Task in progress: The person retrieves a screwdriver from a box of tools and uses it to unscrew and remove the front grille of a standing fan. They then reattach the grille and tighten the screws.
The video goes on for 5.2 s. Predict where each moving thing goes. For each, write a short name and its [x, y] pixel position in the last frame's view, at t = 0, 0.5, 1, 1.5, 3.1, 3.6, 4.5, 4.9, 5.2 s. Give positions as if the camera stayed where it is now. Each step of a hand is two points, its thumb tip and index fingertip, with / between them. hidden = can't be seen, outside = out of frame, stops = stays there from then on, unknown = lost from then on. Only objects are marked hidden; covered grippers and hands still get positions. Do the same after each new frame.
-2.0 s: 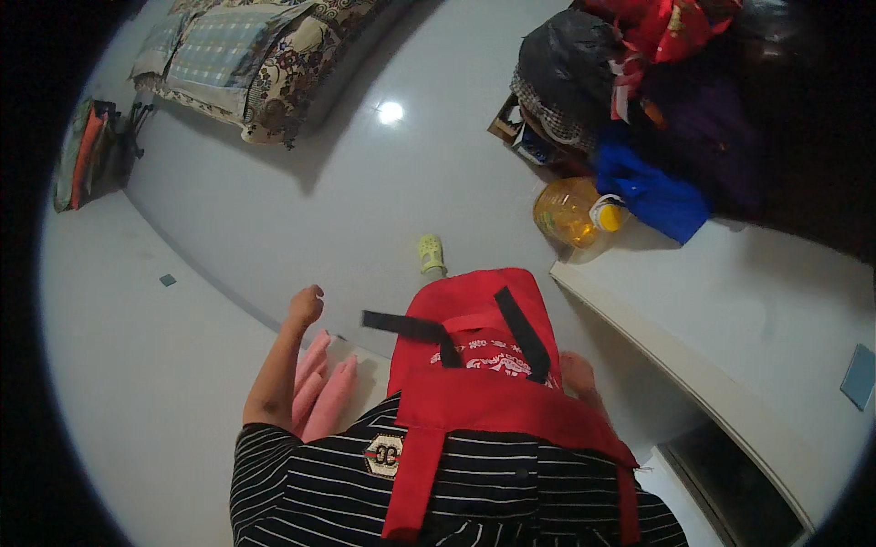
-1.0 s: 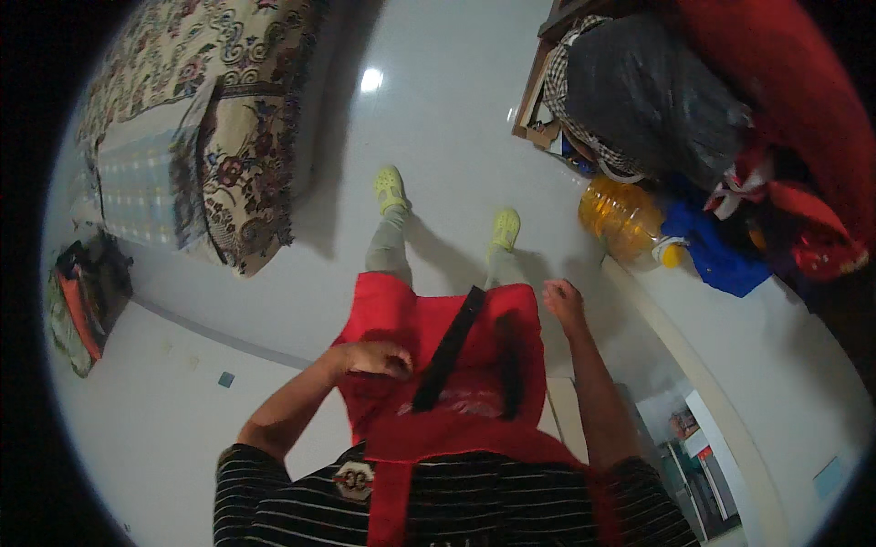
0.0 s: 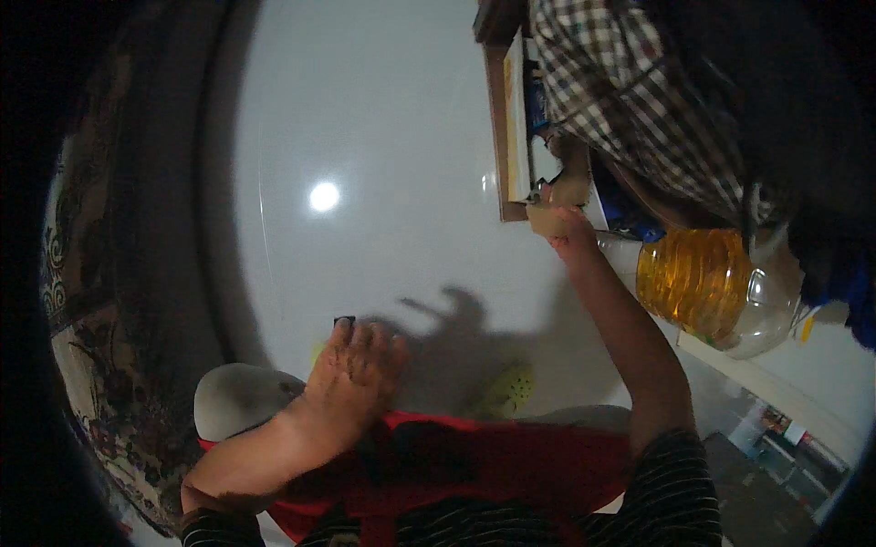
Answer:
narrow brown cardboard box: [542, 130] [509, 125] [432, 186] [436, 206] [432, 238] [425, 230] [425, 230] [426, 228] [430, 215]
white cardboard tool box: [616, 208] [616, 208] [616, 208] [616, 208] [616, 208] [616, 208] [616, 208] [588, 207] [589, 192]
white circuit breaker with blue wire: [545, 161] [545, 161] [545, 161] [449, 227] [223, 135] [240, 152] [426, 226] [367, 252] [367, 252]
left hand: [385, 374]/[398, 344] [444, 370]/[453, 339] [527, 348]/[509, 332] [470, 262]/[472, 239] [195, 140]/[220, 127] [209, 162]/[240, 146] [429, 226]/[417, 190] [405, 233]/[396, 223] [392, 224]/[391, 222]
right hand: [555, 196]/[555, 185] [529, 225]/[543, 204] [490, 279]/[495, 253] [512, 248]/[493, 227] [491, 264]/[481, 245] [442, 254]/[436, 228] [596, 249]/[584, 243] [603, 229]/[593, 228] [597, 240]/[596, 234]

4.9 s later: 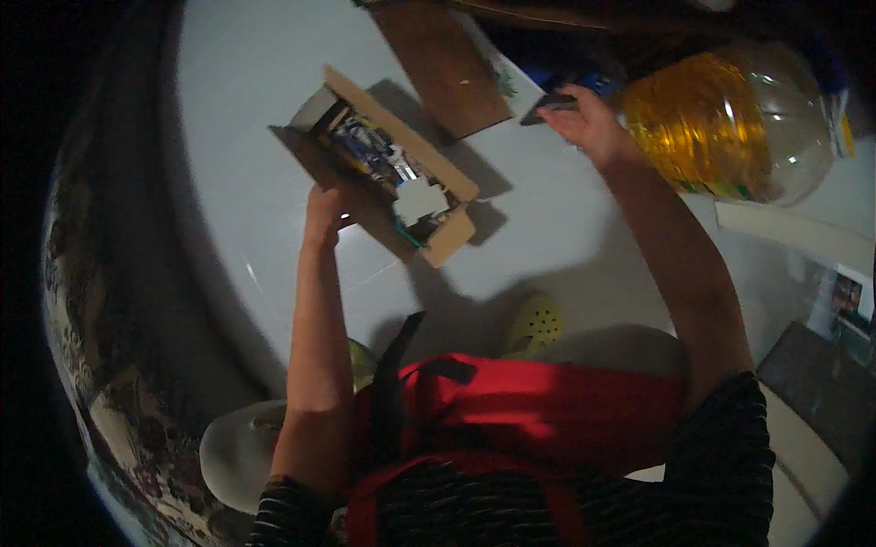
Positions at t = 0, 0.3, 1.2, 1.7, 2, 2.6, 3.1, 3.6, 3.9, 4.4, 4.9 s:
narrow brown cardboard box: [381, 167] [391, 157] [282, 194] stops
white cardboard tool box: [541, 74] [540, 63] [474, 222] [459, 219] stops
blue cloth pouch: hidden hidden [501, 222] [509, 223] [542, 226] [664, 178] [652, 179] [609, 160] [639, 149] [626, 155] [627, 155]
left hand: [353, 176]/[352, 175] [352, 178]/[356, 179] [354, 110]/[343, 83] [487, 228]/[496, 199] [546, 260]/[554, 231] [573, 311]/[583, 297] [568, 279]/[567, 272] [516, 218]/[510, 212] [485, 181]/[488, 176] [479, 170]/[483, 171] [490, 157]/[488, 159]
right hand: [565, 86]/[559, 94] [572, 105]/[571, 102] [577, 253]/[573, 234] [564, 231]/[552, 182] [554, 250]/[539, 192] [670, 191]/[674, 172] [652, 200]/[657, 177] [605, 179]/[614, 164] [635, 165]/[650, 153] [625, 173]/[635, 157] [631, 175]/[641, 157]

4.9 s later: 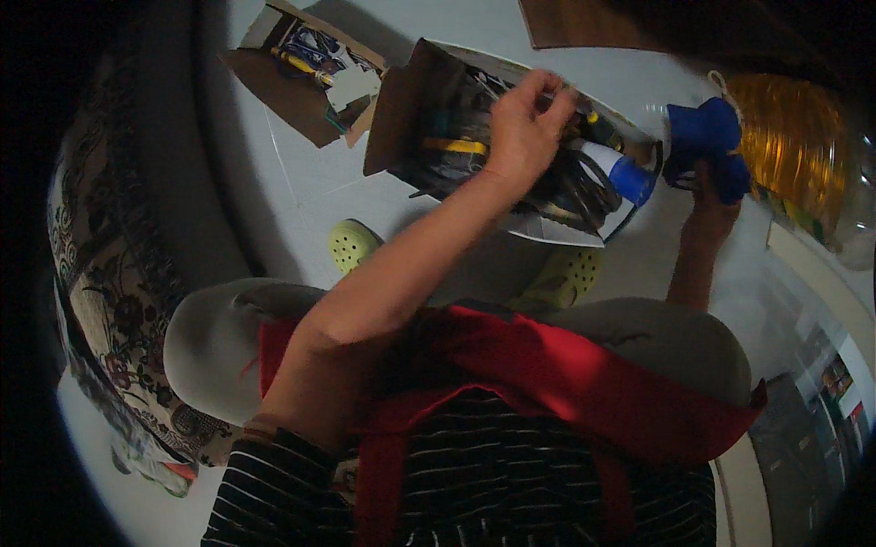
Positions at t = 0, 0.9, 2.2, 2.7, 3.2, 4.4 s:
blue cloth pouch: [706, 145] [515, 125] [522, 113] stops
green-handled screwdriver: [594, 126] [197, 175] [224, 157] [228, 175] [252, 170] hidden
black and yellow screwdriver: [535, 166] [535, 166] [517, 174] [569, 141] [702, 256] [631, 260]
left hand: [566, 86]/[563, 87] [209, 73]/[225, 75] [244, 69]/[258, 70] [248, 84]/[257, 96] [265, 76]/[286, 96] [394, 127]/[393, 113]
right hand: [705, 167]/[721, 154] [566, 141]/[517, 91] [494, 124]/[469, 116] [558, 45]/[534, 69] [716, 152]/[706, 158] [628, 190]/[628, 187]

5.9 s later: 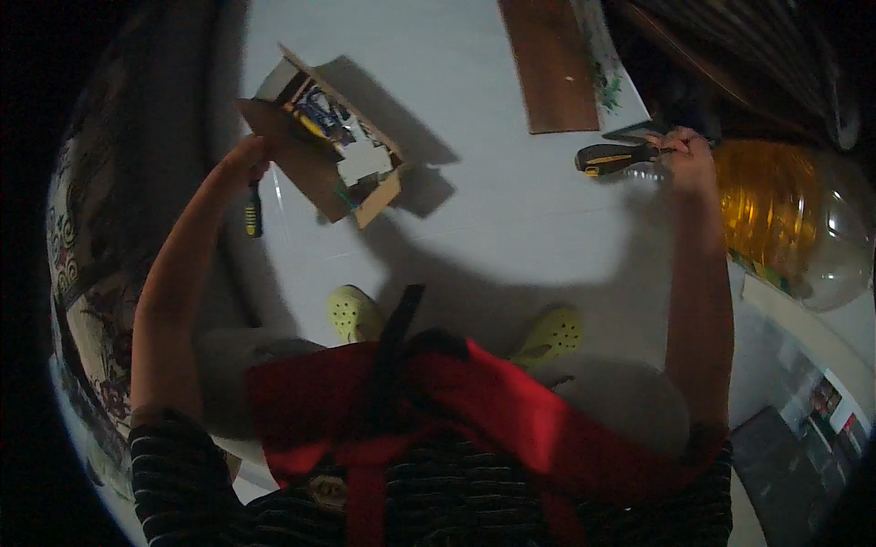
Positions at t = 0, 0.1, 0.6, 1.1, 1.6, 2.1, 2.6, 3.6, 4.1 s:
narrow brown cardboard box: [328, 137] [335, 137] [350, 124] [515, 69] [580, 81] [580, 81] [580, 81] [580, 81] hidden
green-handled screwdriver: [253, 208] [260, 210] [269, 211] [394, 131] [232, 270] [251, 375] hidden hidden hidden
black and yellow screwdriver: [613, 159] [606, 182] [516, 131] [614, 193] [734, 308] [740, 319] [698, 399] hidden hidden
left hand: [282, 132]/[279, 144] [287, 139]/[282, 149] [298, 142]/[299, 151] [454, 50]/[456, 64] [410, 336]/[411, 303] [378, 431]/[377, 400] [415, 440]/[414, 410] unknown
right hand: [683, 140]/[675, 139] [665, 145]/[660, 139] [403, 162]/[417, 135] [590, 119]/[595, 111] [647, 328]/[639, 304] [689, 436]/[667, 420] [602, 480]/[576, 462] unknown

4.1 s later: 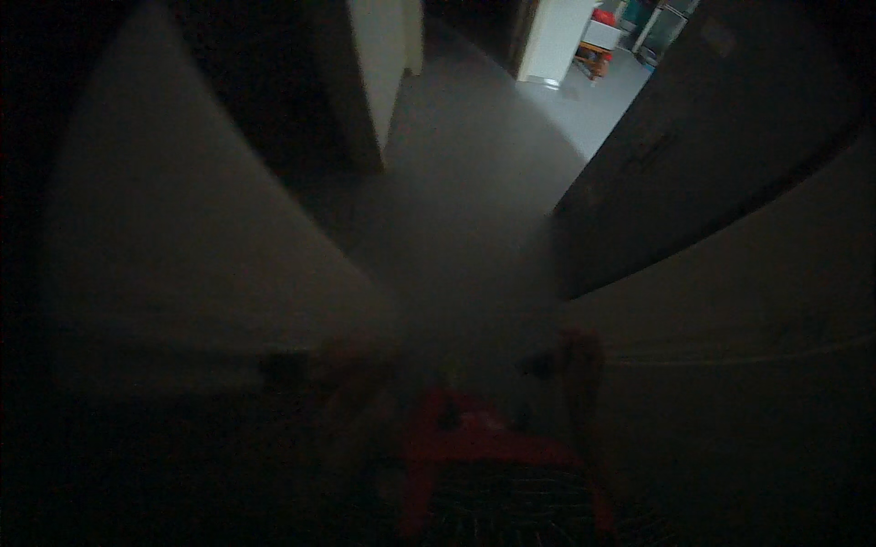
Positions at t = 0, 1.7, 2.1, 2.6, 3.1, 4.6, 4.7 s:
green-handled screwdriver: [287, 369] [586, 4] [655, 48] [749, 145] [792, 200] [824, 351] [825, 354]
black and yellow screwdriver: [539, 365] [588, 13] [675, 78] [743, 146] [791, 202] [826, 338] [826, 341]
left hand: [400, 245]/[381, 214] [592, 7]/[590, 13] [658, 52]/[655, 53] [751, 144]/[749, 151] [788, 194]/[784, 199] [840, 388]/[838, 391] [840, 379]/[839, 382]
right hand: [581, 335]/[562, 333] [597, 15]/[584, 16] [673, 76]/[668, 79] [744, 143]/[741, 145] [792, 198]/[787, 198] [829, 343]/[825, 342] [829, 344]/[825, 343]

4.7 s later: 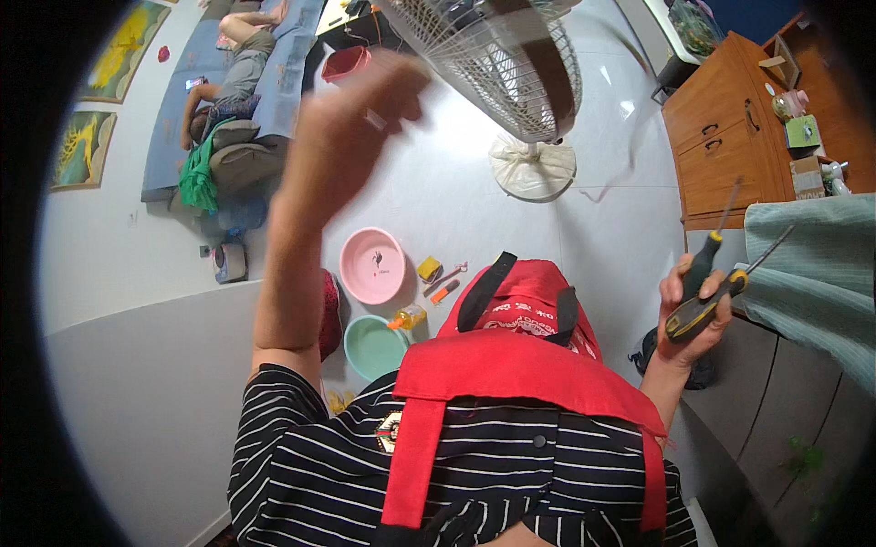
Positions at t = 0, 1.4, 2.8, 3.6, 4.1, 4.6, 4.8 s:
green-handled screwdriver: [704, 260] [605, 118] hidden hidden hidden hidden hidden
black and yellow screwdriver: [706, 306] [613, 143] [548, 54] [599, 227] [597, 399] [601, 459] [574, 480]
white standing fan: [520, 79] [513, 105] [435, 124] [457, 193] [473, 307] [518, 380] [499, 387]
left hand: [410, 96]/[422, 91] [445, 80]/[474, 70] [530, 54]/[503, 43] [584, 201]/[564, 178] [584, 389]/[574, 374] [594, 465]/[591, 454] [567, 471]/[566, 462]
right hand: [728, 298]/[705, 299] [606, 128]/[608, 112] [531, 21]/[520, 27] [623, 162]/[604, 147] [612, 382]/[609, 369] [604, 447]/[610, 428] [585, 472]/[588, 457]

